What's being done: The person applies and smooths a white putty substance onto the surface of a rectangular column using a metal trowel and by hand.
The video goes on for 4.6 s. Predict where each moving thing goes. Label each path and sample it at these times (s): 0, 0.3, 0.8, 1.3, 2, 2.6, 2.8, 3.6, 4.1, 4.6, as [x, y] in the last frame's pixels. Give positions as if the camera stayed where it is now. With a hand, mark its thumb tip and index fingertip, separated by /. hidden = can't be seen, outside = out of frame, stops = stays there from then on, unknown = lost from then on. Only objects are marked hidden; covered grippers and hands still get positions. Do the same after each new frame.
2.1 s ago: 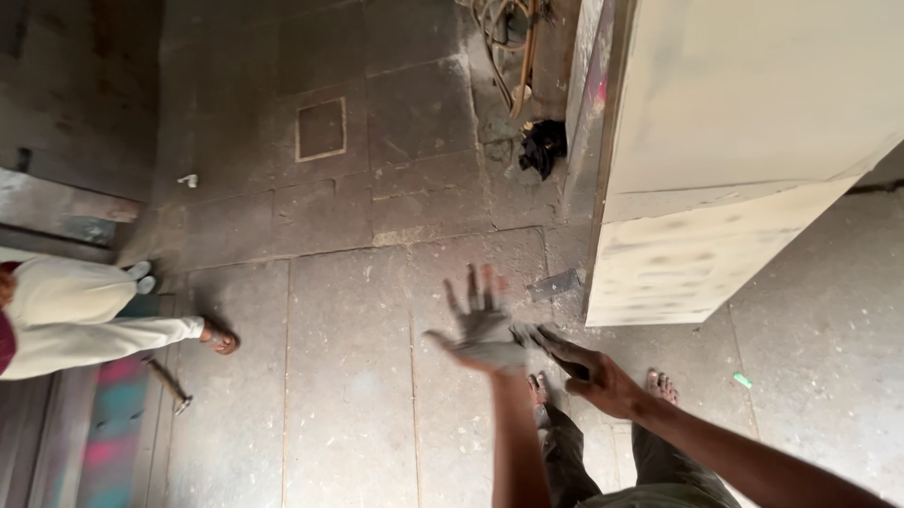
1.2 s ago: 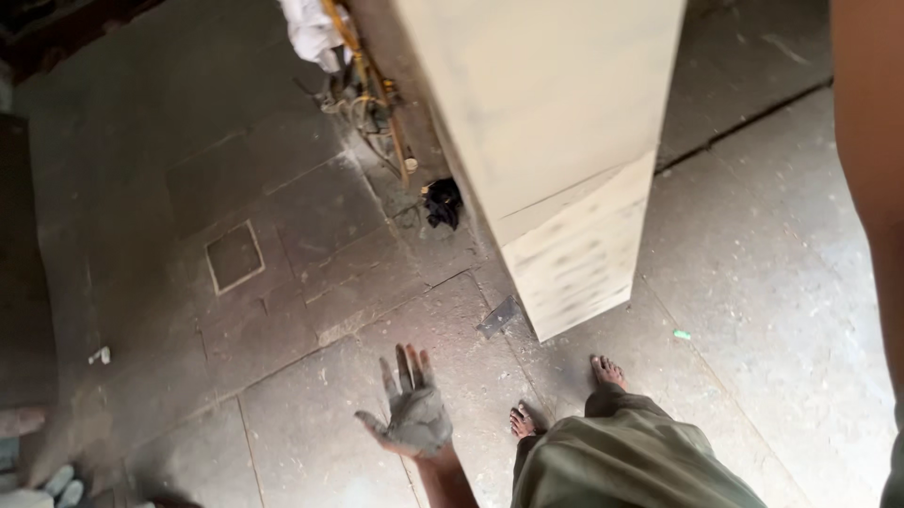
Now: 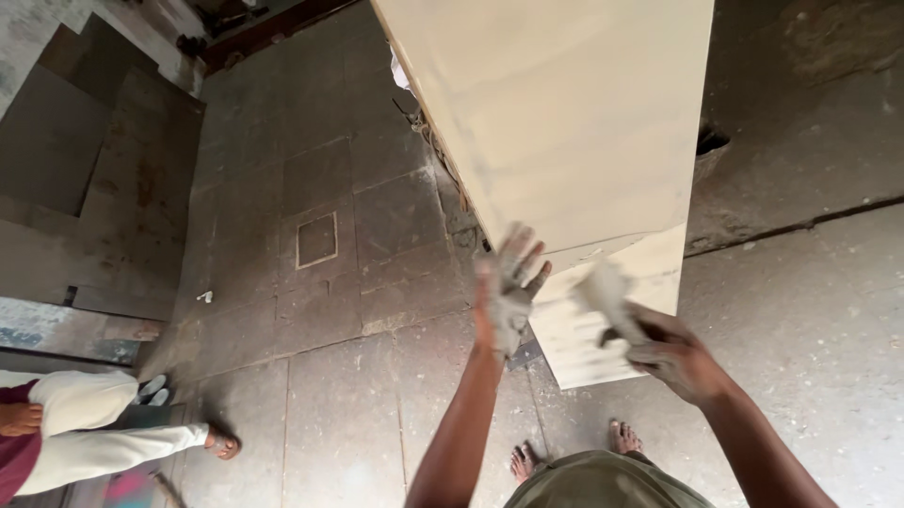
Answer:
putty-covered metal trowel: [610, 299] [507, 394] outside [581, 28] [515, 93] [453, 256] [454, 371] [645, 85] [558, 62] [489, 215]
left hand: [467, 262]/[515, 225] [458, 265]/[488, 249] [379, 356]/[412, 331] [375, 375]/[406, 347] [344, 399]/[382, 362] [354, 343]/[375, 301] [368, 303]/[410, 265] [376, 377]/[402, 349] [379, 377]/[407, 346] [393, 327]/[404, 292]
right hand: [628, 350]/[604, 307] [555, 408]/[528, 373] [647, 72]/outside [601, 107]/[582, 34] [531, 158]/[505, 93] [471, 295]/[461, 249] [481, 389]/[463, 359] [649, 146]/[635, 82] [568, 128]/[546, 60] [512, 260]/[493, 210]

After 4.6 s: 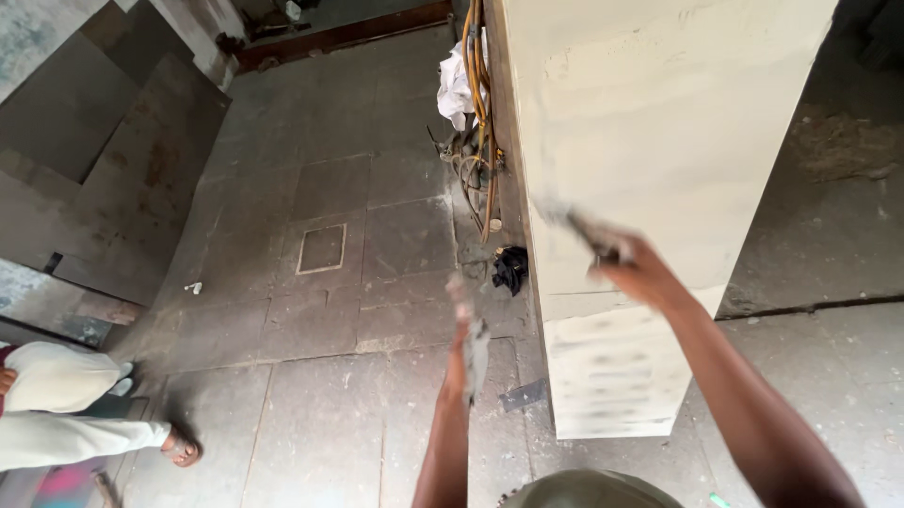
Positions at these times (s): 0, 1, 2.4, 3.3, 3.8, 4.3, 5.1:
putty-covered metal trowel: [576, 226] [489, 325] [674, 298] [552, 338] [588, 319] [624, 300] [567, 166]
left hand: [460, 319]/[460, 292] [329, 331]/[367, 263] [541, 311]/[540, 278] [417, 291]/[463, 231] [424, 316]/[479, 259] [534, 301]/[532, 289] [398, 363]/[430, 342]
right hand: [592, 273]/[581, 221] [519, 355]/[484, 314] [690, 330]/[678, 300] [577, 381]/[554, 331] [890, 8]/[846, 3] [637, 325]/[630, 303] [617, 188]/[570, 182]

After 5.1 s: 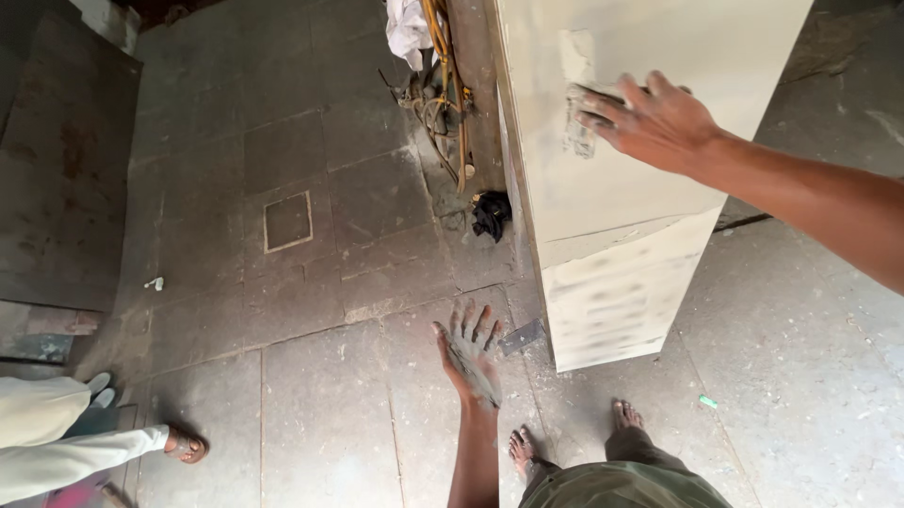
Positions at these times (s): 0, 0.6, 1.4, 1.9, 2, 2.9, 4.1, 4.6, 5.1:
putty-covered metal trowel: [581, 96] [707, 43] [746, 170] [565, 161] [534, 117] [805, 94] [570, 214] [593, 67] [758, 199]
left hand: [431, 331]/[456, 303] [461, 336]/[472, 310] [709, 154]/[646, 110] [372, 290]/[389, 215] [362, 293]/[378, 219] [454, 285]/[482, 225] [385, 289]/[413, 207] [409, 284]/[447, 214] [566, 228]/[569, 201]
right hand: [639, 113]/[585, 114] [775, 63]/[708, 66] [769, 237]/[727, 203] [618, 192]/[556, 177] [594, 134]/[531, 125] [822, 150]/[791, 104] [618, 238]/[560, 224] [637, 100]/[601, 79] [763, 225]/[747, 208]

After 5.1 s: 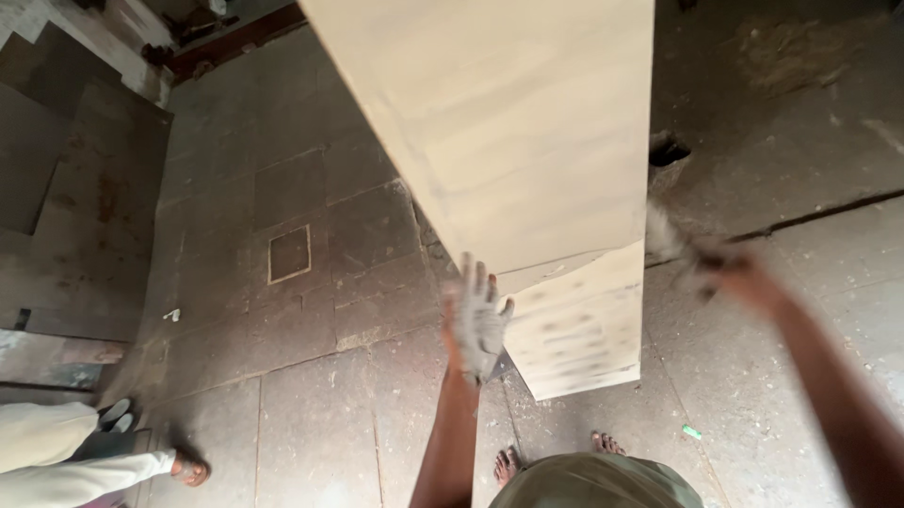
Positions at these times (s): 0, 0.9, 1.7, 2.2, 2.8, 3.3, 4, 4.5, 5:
putty-covered metal trowel: [675, 244] [680, 229] [558, 239] [426, 358] [540, 271] [556, 193] [679, 262] [619, 408] [486, 388]
left hand: [447, 290]/[471, 253] [499, 314]/[518, 307] [367, 458]/[394, 458] [379, 346]/[381, 324] [343, 355]/[390, 319] [364, 365]/[401, 326] [503, 350]/[513, 325] [536, 310]/[532, 270] [358, 386]/[382, 307]
right hand: [677, 273]/[668, 251] [663, 259]/[681, 233] [530, 261]/[563, 242] [437, 390]/[434, 361] [567, 307]/[532, 284] [586, 222]/[554, 205] [712, 288]/[689, 258] [665, 428]/[629, 392] [510, 438]/[489, 383]

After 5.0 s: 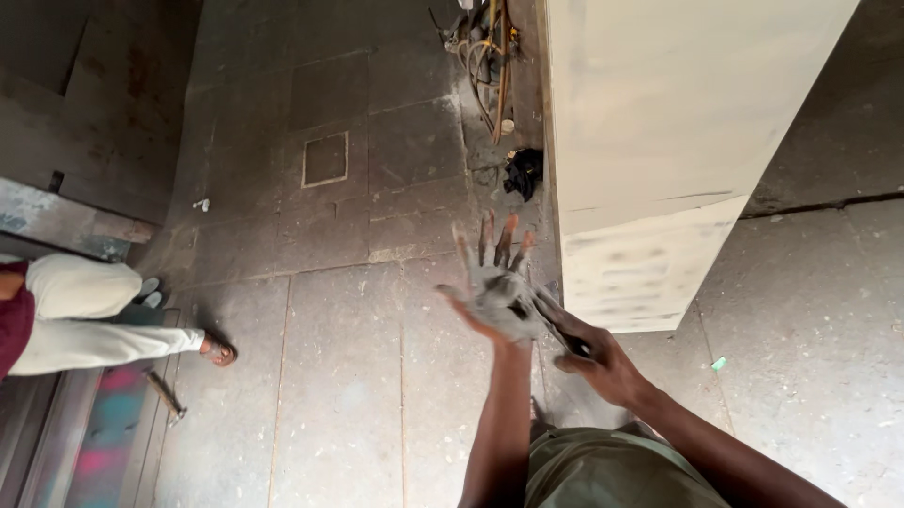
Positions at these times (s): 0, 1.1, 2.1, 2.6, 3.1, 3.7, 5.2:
putty-covered metal trowel: [544, 316] [738, 213] [520, 199] [497, 322] [572, 160] [659, 143] [503, 300]
left hand: [437, 296]/[456, 228] [518, 282]/[538, 299] [396, 310]/[408, 315] [463, 265]/[469, 241] [440, 269]/[470, 251] [449, 272]/[476, 254] [397, 264]/[433, 216]
right hand: [562, 362]/[548, 312] [720, 236]/[743, 212] [509, 215]/[530, 192] [505, 353]/[498, 332] [604, 184]/[573, 171] [674, 165]/[661, 144] [522, 327]/[506, 301]

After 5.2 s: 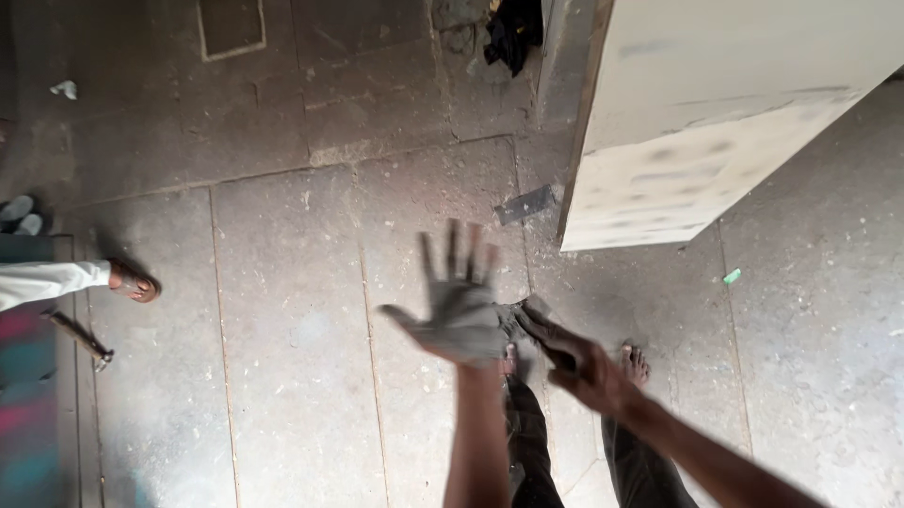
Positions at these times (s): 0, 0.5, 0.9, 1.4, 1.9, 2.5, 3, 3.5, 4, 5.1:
putty-covered metal trowel: [525, 323] [565, 96] [565, 167] [640, 330] [725, 337] [785, 193] [619, 182] [475, 309] [538, 362] [890, 161]
left hand: [375, 306]/[426, 223] [287, 368]/[348, 316] [372, 276]/[436, 207] [609, 296]/[592, 271] [566, 260]/[573, 261] [444, 348]/[457, 340] [393, 380]/[416, 370] [434, 302]/[414, 257] [384, 362]/[437, 279] [463, 357]/[515, 288]
right hand: [552, 363]/[531, 328] [576, 151]/[558, 109] [600, 250]/[554, 212] [670, 375]/[649, 336] [741, 369]/[711, 348] [723, 224]/[798, 192] [571, 195]/[626, 194] [500, 358]/[481, 312] [564, 402]/[541, 352] [867, 218]/[862, 173]

